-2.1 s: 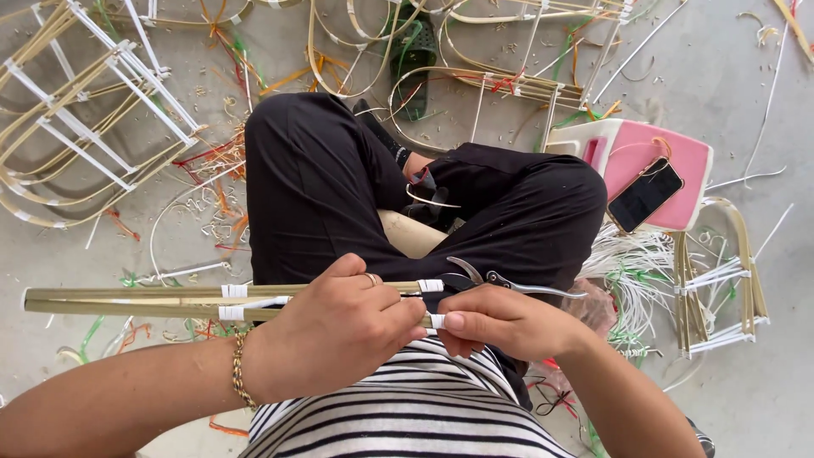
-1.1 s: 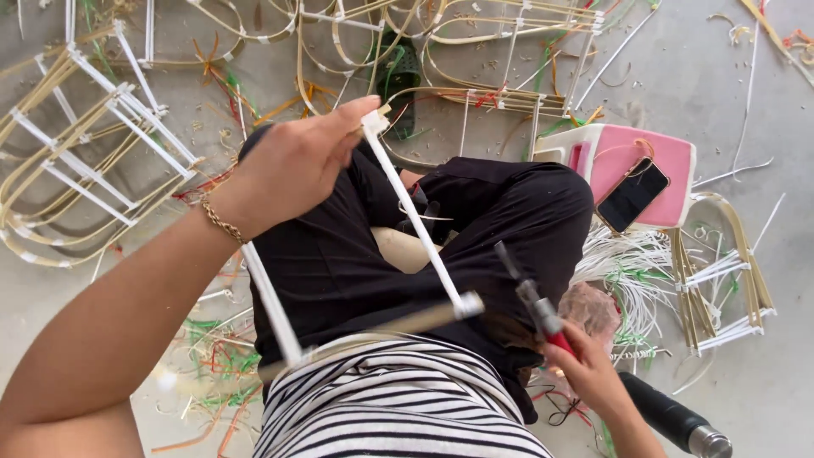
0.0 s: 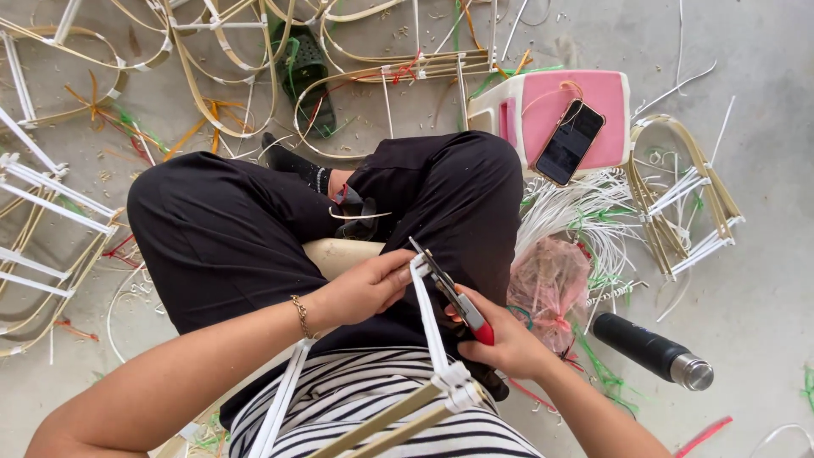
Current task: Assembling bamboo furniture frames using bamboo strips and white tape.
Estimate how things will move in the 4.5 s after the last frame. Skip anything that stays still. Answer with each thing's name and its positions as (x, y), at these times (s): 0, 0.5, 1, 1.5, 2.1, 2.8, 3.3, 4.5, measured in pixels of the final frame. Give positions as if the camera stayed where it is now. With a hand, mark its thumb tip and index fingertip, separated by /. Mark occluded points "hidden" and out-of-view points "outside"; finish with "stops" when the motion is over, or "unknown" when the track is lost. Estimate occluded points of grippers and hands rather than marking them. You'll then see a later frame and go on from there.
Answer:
red-handled pruning shears: (458, 299) (465, 278) hidden hidden hidden hidden hidden hidden
U-shaped bamboo frame with white crossbars: (356, 382) (345, 356) (318, 81) (263, 187) hidden hidden hidden hidden
U-shaped bamboo frame with white crossbars: hidden hidden hidden hidden hidden outside (183, 204) (290, 213)
left hand: (413, 272)/(427, 270) (375, 238)/(387, 239) outside (60, 195)/(94, 184) (180, 281)/(167, 283) outside outside (107, 158)/(137, 113)
right hand: (464, 352)/(451, 283) (471, 324)/(461, 286) (546, 288)/(560, 269) (370, 214)/(361, 204) (365, 227)/(360, 220) (354, 226)/(348, 215) (315, 144)/(287, 112) (393, 225)/(384, 193)

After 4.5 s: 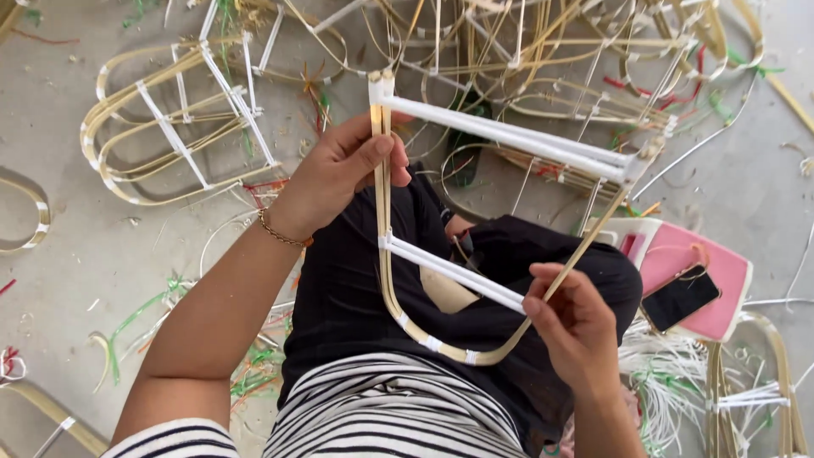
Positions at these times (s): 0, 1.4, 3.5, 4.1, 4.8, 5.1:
red-handled pruning shears: hidden hidden (522, 399) (573, 394) (622, 404) (547, 397)
U-shaped bamboo frame with white crossbars: (464, 248) (338, 252) hidden (417, 358) (419, 391) (435, 401)
left hand: (386, 142)/(412, 119) (472, 307)/(488, 277) (343, 149)/(351, 160) (484, 313)/(504, 302) (508, 313)/(523, 311) (519, 334)/(536, 335)
right hand: (528, 303)/(535, 273) (539, 289)/(515, 316) (514, 418)/(531, 416) (568, 419)/(600, 402) (593, 430)/(581, 405) (536, 440)/(545, 387)

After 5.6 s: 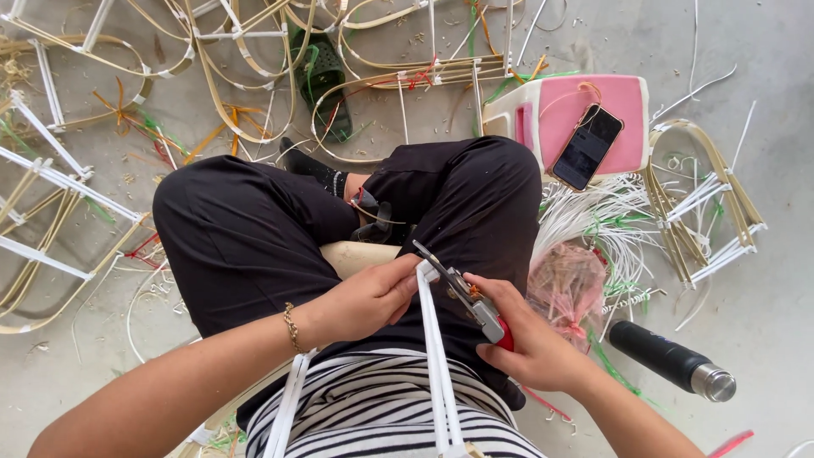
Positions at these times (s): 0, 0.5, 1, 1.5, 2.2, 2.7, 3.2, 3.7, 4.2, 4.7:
red-handled pruning shears: (473, 303) (472, 257) (457, 190) (483, 290) (605, 283) hidden hidden hidden hidden hidden
U-shaped bamboo frame with white crossbars: (362, 382) (360, 372) (327, 346) (314, 382) (329, 152) (307, 164) hidden hidden hidden hidden
left hand: (421, 277)/(435, 284) (408, 263)/(424, 264) (301, 253)/(330, 200) (400, 264)/(403, 285) (143, 14)/(148, 36) (88, 49)/(111, 47) (139, 272)/(149, 269) (200, 258)/(169, 269) (142, 214)/(93, 234) (123, 206)/(78, 214)
right hand: (484, 352)/(466, 275) (465, 294)/(465, 278) (418, 247)/(416, 203) (489, 341)/(468, 263) (577, 301)/(591, 288) (487, 249)/(468, 209) (213, 1)/outside (197, 250)/(169, 220) (220, 237)/(201, 219) (227, 243)/(209, 224)

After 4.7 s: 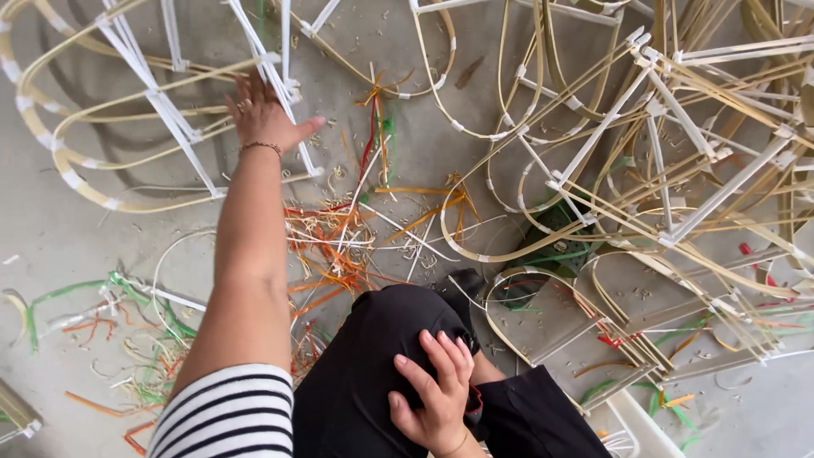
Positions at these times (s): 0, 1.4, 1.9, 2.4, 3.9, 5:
U-shaped bamboo frame with white crossbars: hidden (333, 262) (341, 235) stops
U-shaped bamboo frame with white crossbars: hidden (302, 332) outside stops
left hand: (312, 118)/(269, 73) (262, 289)/(267, 264) outside outside outside (290, 280)/(249, 240)
right hand: (392, 392)/(400, 360) outside/(474, 442) outside outside outside outside

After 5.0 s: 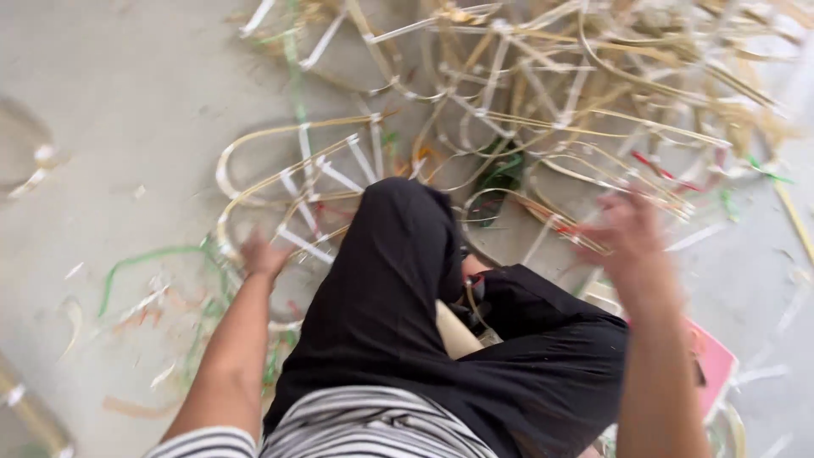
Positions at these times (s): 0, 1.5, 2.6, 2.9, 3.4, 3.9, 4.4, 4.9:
U-shaped bamboo frame with white crossbars: hidden (551, 284) (527, 287) (555, 314) (569, 357) (388, 343) (395, 342) (394, 366)
red plastic string: hidden (643, 235) (587, 230) (575, 229) stops
left hand: (297, 248)/(257, 228) (508, 258)/(501, 214) (480, 235)/(488, 209) (495, 243)/(504, 220) (626, 225)/(628, 201) (526, 409)/(507, 399) (517, 438)/(503, 421) (507, 435)/(496, 417)
right hand: (619, 219)/(620, 194) (629, 303)/(617, 274) (638, 297)/(640, 287) (719, 333)/(701, 281) (679, 404)/(667, 357) (552, 412)/(520, 431) (534, 433)/(523, 447) (518, 424)/(499, 438)

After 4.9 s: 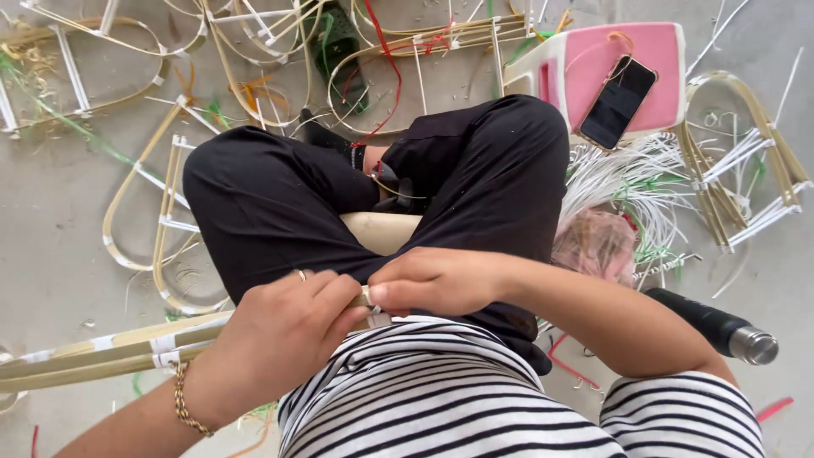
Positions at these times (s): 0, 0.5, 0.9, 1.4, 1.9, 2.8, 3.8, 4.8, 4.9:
red-handled pruning shears: hidden hidden hidden hidden hidden hidden (520, 251) (555, 241) (591, 230)
U-shaped bamboo frame with white crossbars: (172, 346) (189, 340) (204, 349) (201, 358) (199, 360) (177, 362) (274, 289) (318, 340) (327, 337)
left hand: (363, 313)/(345, 305) (348, 320)/(328, 316) (285, 282)/(285, 271) (284, 287)/(283, 275) (287, 288)/(286, 276) (340, 320)/(331, 305) (286, 267)/(296, 219) (383, 215)/(411, 188) (393, 219)/(422, 198)
right hand: (376, 294)/(390, 312) (388, 309)/(395, 330) (334, 326)/(313, 275) (336, 337)/(317, 268) (331, 283)/(325, 255) (359, 297)/(386, 318) (519, 262)/(529, 259) (533, 275)/(564, 225) (552, 278)/(564, 239)

